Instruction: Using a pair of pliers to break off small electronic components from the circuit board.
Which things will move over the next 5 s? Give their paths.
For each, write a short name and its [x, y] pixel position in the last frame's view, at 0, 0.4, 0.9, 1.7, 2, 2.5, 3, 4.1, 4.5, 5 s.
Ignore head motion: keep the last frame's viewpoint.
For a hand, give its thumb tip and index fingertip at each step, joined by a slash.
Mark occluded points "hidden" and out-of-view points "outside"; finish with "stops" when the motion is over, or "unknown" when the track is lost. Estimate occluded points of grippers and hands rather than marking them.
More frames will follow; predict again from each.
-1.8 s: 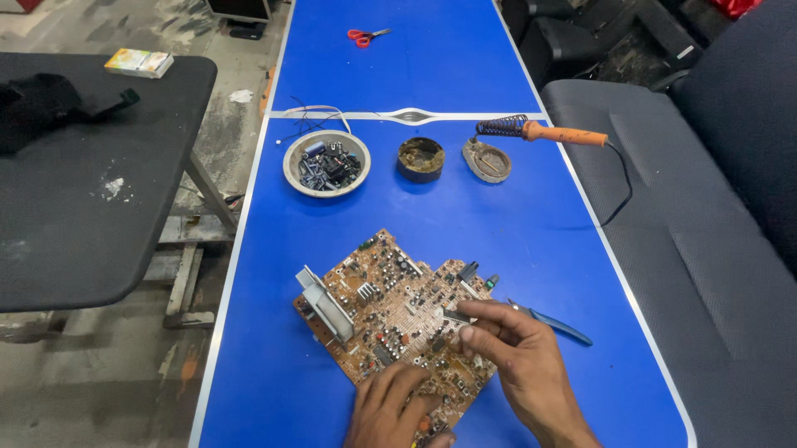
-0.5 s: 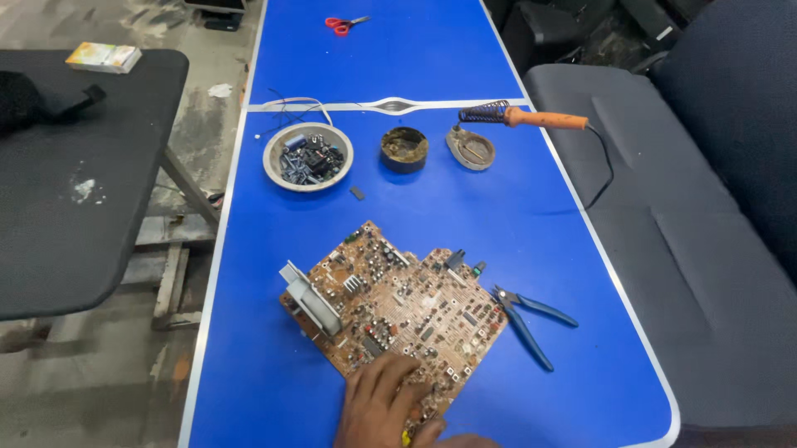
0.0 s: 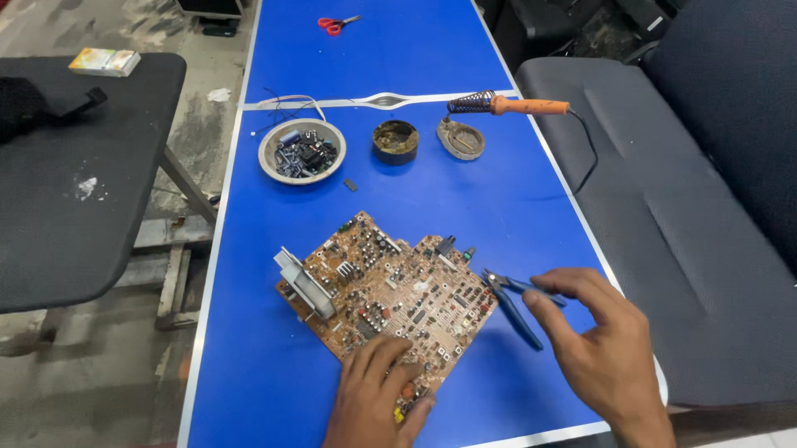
brown circuit board: [386, 309] [395, 312] [373, 324] [375, 323] [376, 324] [389, 326] [392, 330] [386, 318] stops
blue-handled cutting pliers: [513, 299] [511, 299] [528, 314] [526, 313] [526, 312] [504, 337] [464, 386] [459, 379] stops
left hand: [431, 399]/[420, 373] [405, 410]/[407, 404] [366, 401]/[374, 380] [420, 407]/[392, 359] [419, 406]/[395, 358] [452, 426]/[409, 362] [425, 418]/[420, 376] [435, 395]/[422, 364] [438, 396]/[422, 363] [444, 406]/[422, 367]
right hand: [532, 296]/[533, 286] [513, 331]/[531, 281] [534, 342]/[538, 297] [532, 340]/[537, 296] [533, 340]/[537, 295] [510, 368]/[511, 312] [464, 424]/[466, 358] [457, 404]/[460, 347] [452, 388]/[455, 349] [455, 391]/[455, 355]

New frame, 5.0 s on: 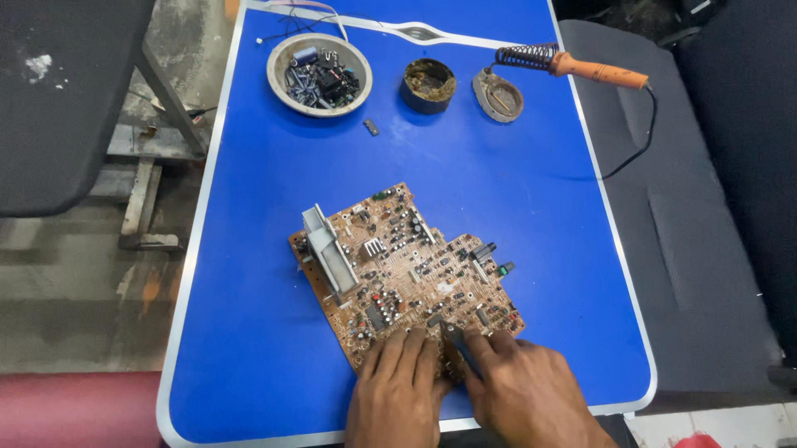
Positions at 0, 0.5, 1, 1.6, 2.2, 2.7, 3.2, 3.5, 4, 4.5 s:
left hand: [451, 381]/[435, 340] [450, 383]/[433, 341] [448, 381]/[434, 342] [435, 373]/[432, 340] [447, 380]/[431, 340] [447, 382]/[431, 341] [444, 382]/[434, 340] [443, 377]/[432, 338] [439, 376]/[432, 339] [444, 387]/[430, 342]
right hand: [461, 366]/[465, 329] [471, 378]/[474, 320] [461, 374]/[470, 322] [453, 367]/[462, 328] [474, 381]/[471, 325] [460, 382]/[464, 328] stops

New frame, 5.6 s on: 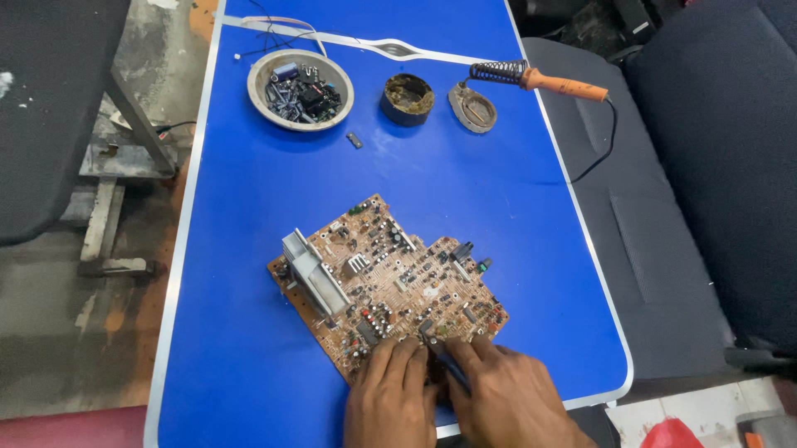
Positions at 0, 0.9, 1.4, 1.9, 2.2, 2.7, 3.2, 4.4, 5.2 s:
blue-handled cutting pliers: [447, 358] [451, 358] [448, 364] [444, 365] [452, 360] [450, 357] [447, 351] [458, 353] [440, 342]
right hand: [452, 382]/[448, 346] [452, 375]/[452, 343] [441, 371]/[445, 337] [437, 373]/[439, 340] [449, 374]/[446, 337] [452, 380]/[440, 340] [448, 366]/[442, 335] [451, 361]/[449, 327] [448, 369]/[440, 338]

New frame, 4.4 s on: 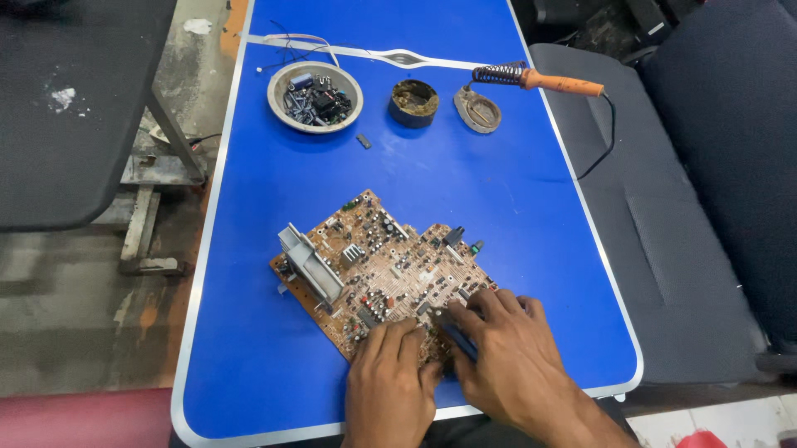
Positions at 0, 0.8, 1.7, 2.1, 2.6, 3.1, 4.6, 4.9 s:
blue-handled cutting pliers: [457, 333] [441, 325] [452, 338] [450, 327] [446, 339] [450, 336] [517, 301] [514, 304]
left hand: [435, 369]/[424, 335] [432, 364]/[424, 328] [431, 371]/[425, 338] [434, 368]/[424, 332] [428, 363]/[424, 334] [430, 366]/[423, 334] [420, 328]/[417, 310] [436, 328]/[427, 306]
right hand: [450, 340]/[448, 309] [448, 351]/[440, 321] [446, 348]/[440, 324] [440, 341]/[439, 328] [440, 342]/[429, 322] [445, 351]/[434, 324] [503, 312]/[507, 278] [500, 314]/[508, 279]

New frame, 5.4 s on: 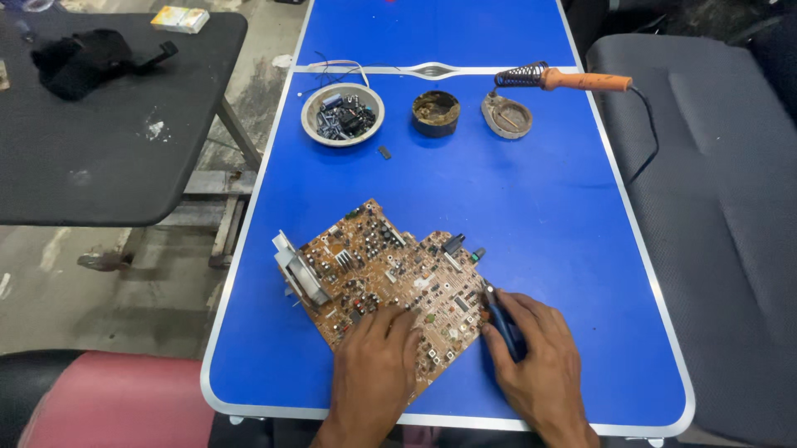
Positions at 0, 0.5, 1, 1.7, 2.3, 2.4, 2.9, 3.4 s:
left hand: [416, 333]/[415, 316] [413, 313]/[407, 312] [398, 307]/[398, 296] [390, 300]/[395, 294] [406, 322]/[404, 312] [404, 315]/[402, 307] [400, 302]/[398, 304] [390, 313]/[399, 316]

